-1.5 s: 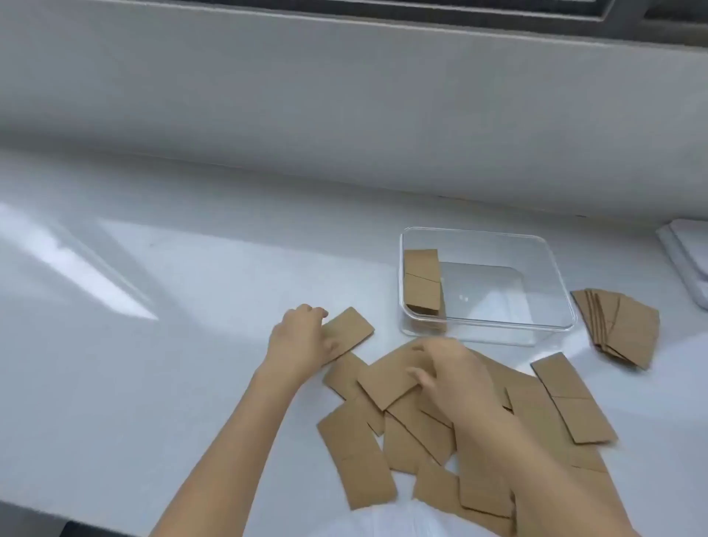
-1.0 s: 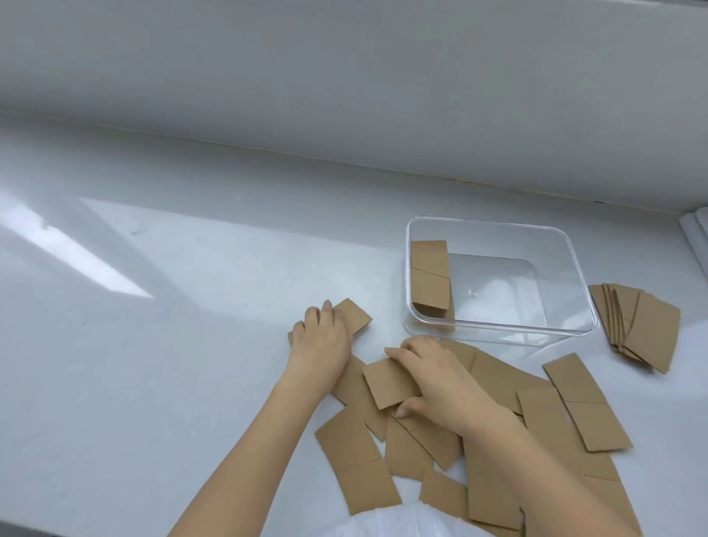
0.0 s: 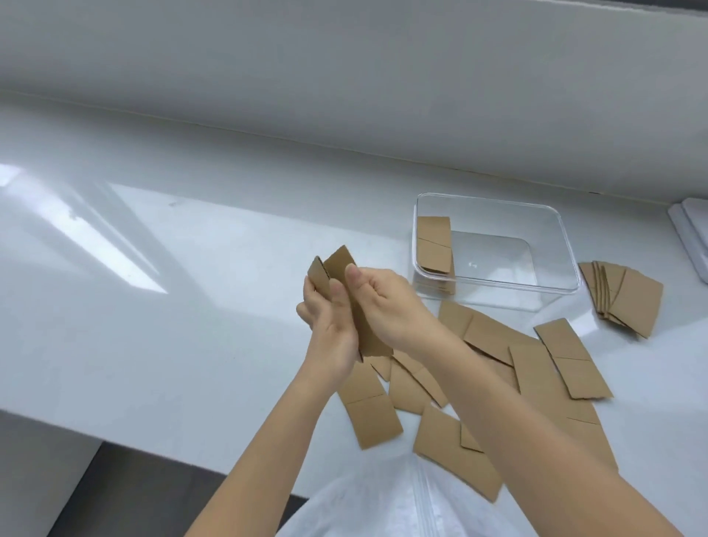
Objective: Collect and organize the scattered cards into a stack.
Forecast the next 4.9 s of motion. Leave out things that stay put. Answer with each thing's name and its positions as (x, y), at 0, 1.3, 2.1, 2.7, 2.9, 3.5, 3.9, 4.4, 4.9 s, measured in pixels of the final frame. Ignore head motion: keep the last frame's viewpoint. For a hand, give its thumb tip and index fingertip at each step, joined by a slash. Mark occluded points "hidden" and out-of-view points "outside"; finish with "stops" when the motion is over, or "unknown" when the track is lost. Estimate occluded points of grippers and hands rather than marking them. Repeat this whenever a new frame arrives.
stack of brown cardboard cards: (323, 286) (282, 372) (369, 354) (417, 359) (436, 367) (459, 361) (463, 359) (538, 357) (507, 362)
brown cardboard card: (368, 404) (340, 380) hidden hidden hidden hidden hidden hidden hidden
brown cardboard card: (482, 411) (482, 411) (472, 398) (593, 386) (574, 368) (538, 384) (546, 380) (579, 358) hidden
brown cardboard card: (539, 382) (539, 382) (539, 382) (539, 382) (539, 382) (532, 397) (538, 385) hidden hidden
left hand: (334, 269)/(324, 261) (294, 343)/(303, 338) (387, 333)/(395, 329) (435, 332)/(442, 329) (456, 341)/(460, 337) (479, 335)/(480, 332) (481, 330)/(482, 332) (570, 328)/(579, 329) (531, 338)/(510, 300)
right hand: (340, 265)/(352, 310) (345, 397)/(353, 378) (461, 390)/(483, 372) (573, 369)/(588, 373) (577, 375)/(573, 364) (522, 371)/(538, 385) (529, 360)/(537, 346) (546, 320)/(523, 314) (571, 347)/(597, 327)

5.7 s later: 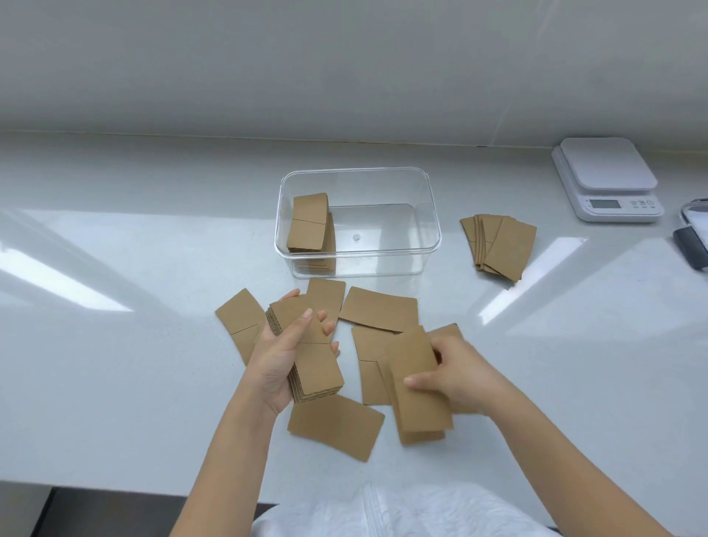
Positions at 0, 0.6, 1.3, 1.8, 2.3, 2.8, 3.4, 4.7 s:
stack of brown cardboard cards: (306, 347) (288, 347) (254, 346) (222, 376) (200, 371) (155, 345) (166, 331) (152, 331)
brown cardboard card: (419, 380) (429, 360) (394, 355) (329, 414) (346, 358) (337, 299) (332, 282) hidden
brown cardboard card: (416, 410) (427, 390) hidden hidden hidden hidden hidden hidden
brown cardboard card: (451, 345) (451, 345) (404, 362) hidden hidden hidden hidden hidden
brown cardboard card: (379, 310) (379, 310) (379, 310) (379, 310) (379, 310) (331, 308) (341, 287) hidden
left hand: (316, 311)/(308, 290) (300, 309)/(289, 285) (263, 308)/(252, 288) (229, 336)/(216, 319) (207, 330)/(195, 312) (165, 305)/(159, 284) (174, 288)/(178, 271) (162, 294)/(184, 296)
right hand: (403, 381)/(406, 364) (415, 359)/(431, 363) (382, 357)/(388, 334) (317, 426)/(331, 396) (338, 352)/(338, 349) (346, 364)/(354, 328) (364, 305)/(354, 287) (344, 327)/(369, 302)

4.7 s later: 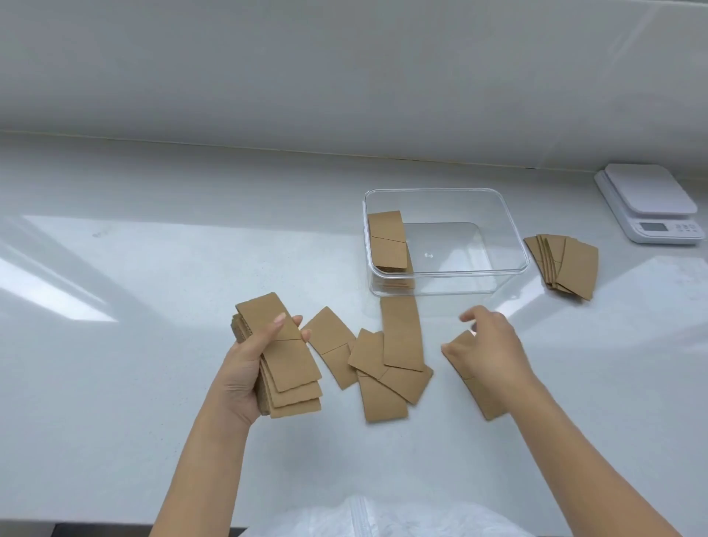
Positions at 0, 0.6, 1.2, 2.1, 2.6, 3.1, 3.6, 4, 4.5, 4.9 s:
stack of brown cardboard cards: (278, 354) (277, 342) (271, 345) (272, 348) (315, 344) (290, 346) (249, 340) (241, 341) stops
brown cardboard card: (473, 376) (439, 341) (405, 330) (401, 350) (330, 338) hidden hidden hidden hidden hidden
brown cardboard card: (402, 332) (402, 332) (386, 340) (383, 357) hidden hidden hidden hidden hidden hidden
brown cardboard card: (389, 369) (389, 369) (389, 369) (357, 326) hidden hidden hidden hidden hidden hidden
brown cardboard card: (382, 395) (382, 395) (382, 395) (382, 395) (382, 395) (382, 395) (367, 373) (350, 337) (334, 341) (347, 333)
brown cardboard card: (333, 347) (333, 347) (333, 347) (333, 347) (333, 347) (333, 347) (333, 347) (333, 347) (310, 329) (327, 337)
left hand: (291, 316)/(301, 317) (288, 305)/(292, 305) (284, 309)/(289, 309) (281, 306)/(289, 310) (318, 309)/(333, 299) (304, 332)/(310, 307) (255, 323)/(262, 300) (248, 323)/(253, 303) (246, 323)/(248, 304) (255, 329)/(252, 304)
right hand: (445, 346)/(463, 321) (433, 331)/(432, 329) (391, 316)/(420, 306) (380, 335)/(389, 324) (327, 305)/(325, 324) (344, 299)/(345, 311) (356, 386)/(384, 336) (343, 340)/(348, 332) (334, 339)/(344, 317) (344, 331)/(346, 334)

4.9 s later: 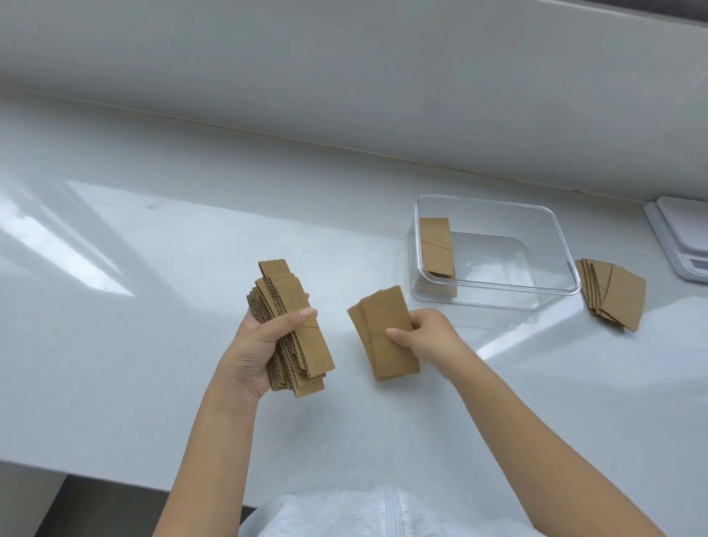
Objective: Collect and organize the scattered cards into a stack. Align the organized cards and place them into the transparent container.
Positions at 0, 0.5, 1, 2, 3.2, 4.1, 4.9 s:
stack of brown cardboard cards: (291, 328) (396, 345) (570, 365) (642, 275) (651, 305) (589, 375) (606, 364)
fanned pile of brown cards: (612, 292) (612, 292) (612, 292) (618, 325) (632, 358) hidden hidden
brown cardboard card: (389, 332) (446, 343) hidden hidden hidden hidden hidden
left hand: (314, 316)/(304, 291) (432, 329)/(417, 305) (617, 354)/(589, 330) (635, 262)/(634, 268) (649, 291)/(629, 285) (579, 394)/(559, 358) (600, 384)/(609, 316)
right hand: (387, 329)/(388, 333) (410, 326)/(396, 331) (591, 358)/(536, 338) (649, 263)/(645, 276) (655, 306)/(651, 293) (582, 381)/(574, 352) (590, 395)/(595, 349)

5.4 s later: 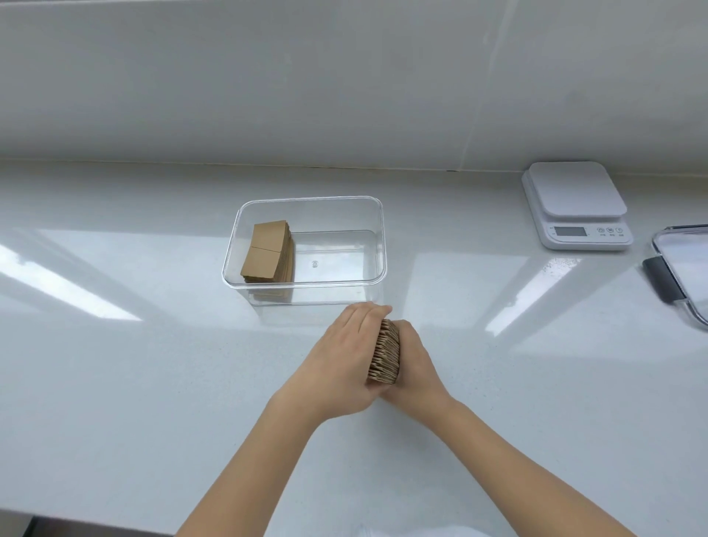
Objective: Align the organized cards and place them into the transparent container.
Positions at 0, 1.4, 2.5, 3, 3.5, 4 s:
stack of brown cardboard cards: (382, 352) (362, 355) (347, 311) (332, 278) (303, 254) (336, 272)
clear plastic container: (306, 249) (306, 249) (306, 249) (306, 249) (306, 249) (325, 286)
left hand: (392, 376)/(388, 308) (370, 381)/(347, 316) (352, 290)/(339, 279) (346, 252)/(347, 261) (309, 231)/(314, 232) (346, 247)/(350, 257)
right hand: (362, 370)/(378, 342) (369, 372)/(367, 330) (330, 344)/(324, 313) (308, 305)/(315, 303) (380, 203)/(397, 210) (414, 256)/(408, 280)

